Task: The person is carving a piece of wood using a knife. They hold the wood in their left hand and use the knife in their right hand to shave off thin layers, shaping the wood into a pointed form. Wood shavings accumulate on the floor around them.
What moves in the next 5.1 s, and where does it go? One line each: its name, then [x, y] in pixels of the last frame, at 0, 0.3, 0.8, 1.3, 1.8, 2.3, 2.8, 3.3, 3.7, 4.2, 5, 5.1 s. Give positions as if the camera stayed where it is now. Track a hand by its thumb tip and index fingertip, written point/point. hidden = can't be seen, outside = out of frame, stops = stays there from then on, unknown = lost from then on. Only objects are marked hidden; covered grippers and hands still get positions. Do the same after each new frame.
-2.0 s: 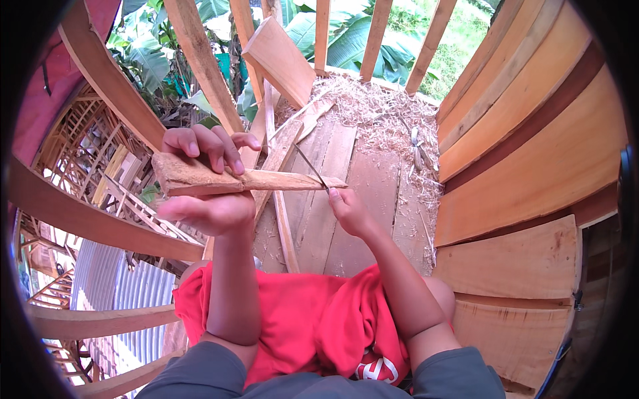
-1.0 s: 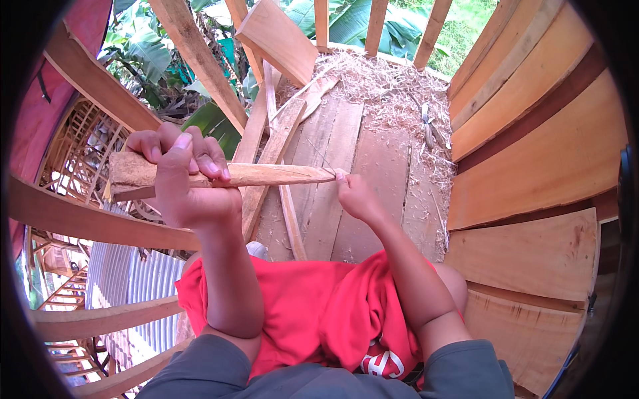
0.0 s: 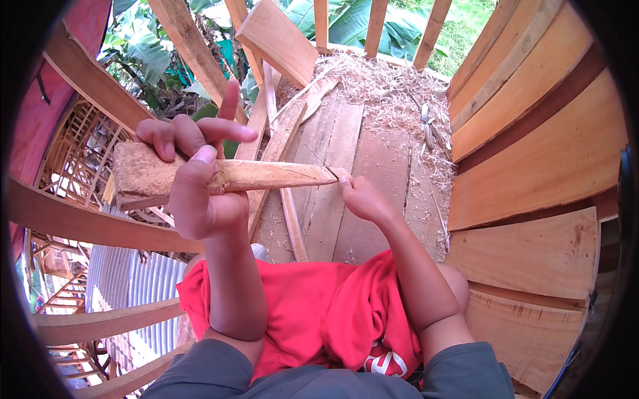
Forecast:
tapered wooden stick: [245, 176] [246, 176] [236, 175] [224, 169] [224, 169] [223, 168] [227, 145] [244, 152] [238, 154] [230, 154] [226, 150] [225, 151]
carving knife: [332, 172] [331, 171] [313, 169] [318, 164] [324, 165] [323, 163] [331, 162] [345, 167] [339, 165] [340, 167] [339, 164] [335, 164]
left hand: [204, 153]/[170, 142] [200, 154]/[169, 141] [171, 128]/[157, 145] [171, 126]/[161, 150] [169, 123]/[162, 145] [169, 125]/[167, 148] [178, 98]/[173, 111] [232, 95]/[230, 148] [225, 104]/[219, 146] [232, 107]/[226, 150] [235, 108]/[228, 146] [221, 107]/[217, 144]
right hand: [343, 177]/[348, 193] [345, 178]/[347, 190] [338, 177]/[344, 200] [332, 175]/[339, 198] [334, 176]/[341, 197] [337, 172]/[342, 194] [341, 173]/[349, 194] [358, 167]/[358, 186] stops

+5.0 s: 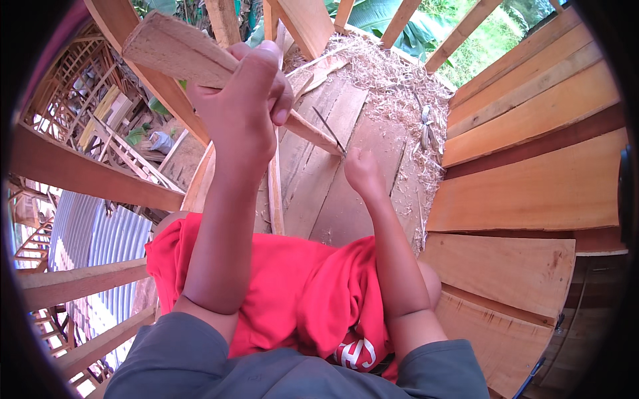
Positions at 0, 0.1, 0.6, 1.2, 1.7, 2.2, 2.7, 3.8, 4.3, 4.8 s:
tapered wooden stick: [255, 92] [250, 93] [248, 96] [267, 98] [263, 91] [266, 87] [260, 92] [253, 92] [254, 93] [264, 96]
carving knife: [337, 143] [334, 141] [334, 137] [343, 139] [343, 141] [346, 144] [345, 146] [332, 140] [326, 132] [329, 128]
left hand: [281, 47]/[258, 88] [261, 43]/[243, 83] [250, 38]/[234, 83] [270, 46]/[257, 90] [276, 41]/[255, 89] [285, 45]/[260, 90] [273, 54]/[246, 95] [242, 44]/[221, 78] [239, 46]/[219, 80] [245, 36]/[233, 70]
right hand: [358, 150]/[355, 167] [356, 149]/[354, 164] [355, 148]/[348, 164] [356, 147]/[348, 161] [358, 147]/[353, 161] [359, 149]/[352, 161] [356, 150]/[350, 165] [343, 149]/[341, 162] [340, 148]/[337, 161] [341, 143]/[337, 157]

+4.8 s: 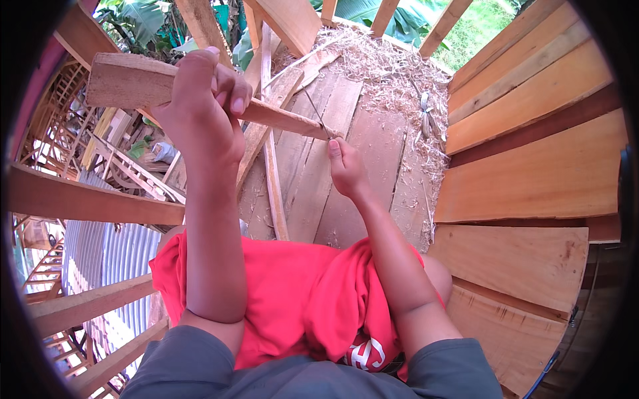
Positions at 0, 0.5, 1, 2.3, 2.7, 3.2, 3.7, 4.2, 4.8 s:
tapered wooden stick: [240, 108] [234, 114] [236, 115] [240, 114] [244, 120] [251, 114] [251, 112] [250, 110] [260, 113]
carving knife: [323, 127] [320, 130] [316, 126] [315, 128] [324, 134] [333, 134] [362, 134] [342, 139] [340, 139]
left hand: [211, 49]/[203, 87] [199, 55]/[189, 93] [193, 54]/[194, 85] [191, 57]/[196, 92] [203, 50]/[204, 84] [202, 47]/[202, 84] [208, 48]/[203, 85] [207, 42]/[195, 86] [219, 45]/[216, 84]
right hand: [337, 140]/[335, 155] [335, 142]/[333, 161] [332, 141]/[331, 157] [329, 146]/[328, 160] [335, 141]/[331, 157] [338, 144]/[336, 160] [364, 139]/[360, 151] [349, 145]/[343, 160] [342, 141]/[348, 165]

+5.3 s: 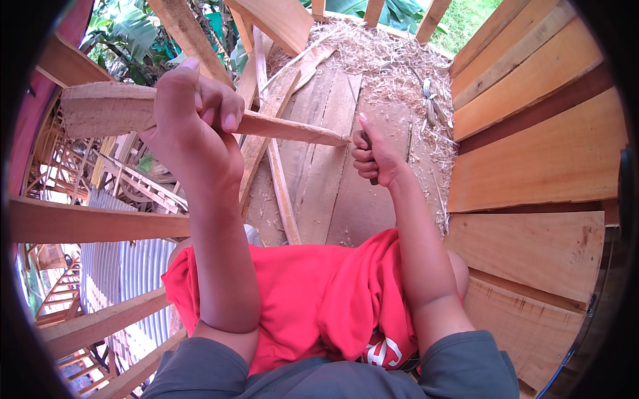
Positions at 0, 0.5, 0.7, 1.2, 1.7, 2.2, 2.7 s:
tapered wooden stick: [240, 122] [241, 123] [239, 123] [209, 118] [195, 111] [203, 112] [210, 114]
carving knife: [360, 117] [414, 104] [414, 112] [424, 127] [385, 179] [386, 176] [398, 175]
left hand: [190, 62]/[187, 108] [195, 61]/[190, 108] [194, 62]/[188, 107] [205, 59]/[203, 94] [209, 57]/[201, 94] [205, 57]/[197, 106] [205, 60]/[196, 104]
right hand: [365, 117]/[371, 147] [408, 112]/[417, 143] [403, 117]/[414, 143] [420, 130]/[418, 129] [405, 175]/[403, 165] [405, 170]/[403, 162] [415, 169]/[411, 159]

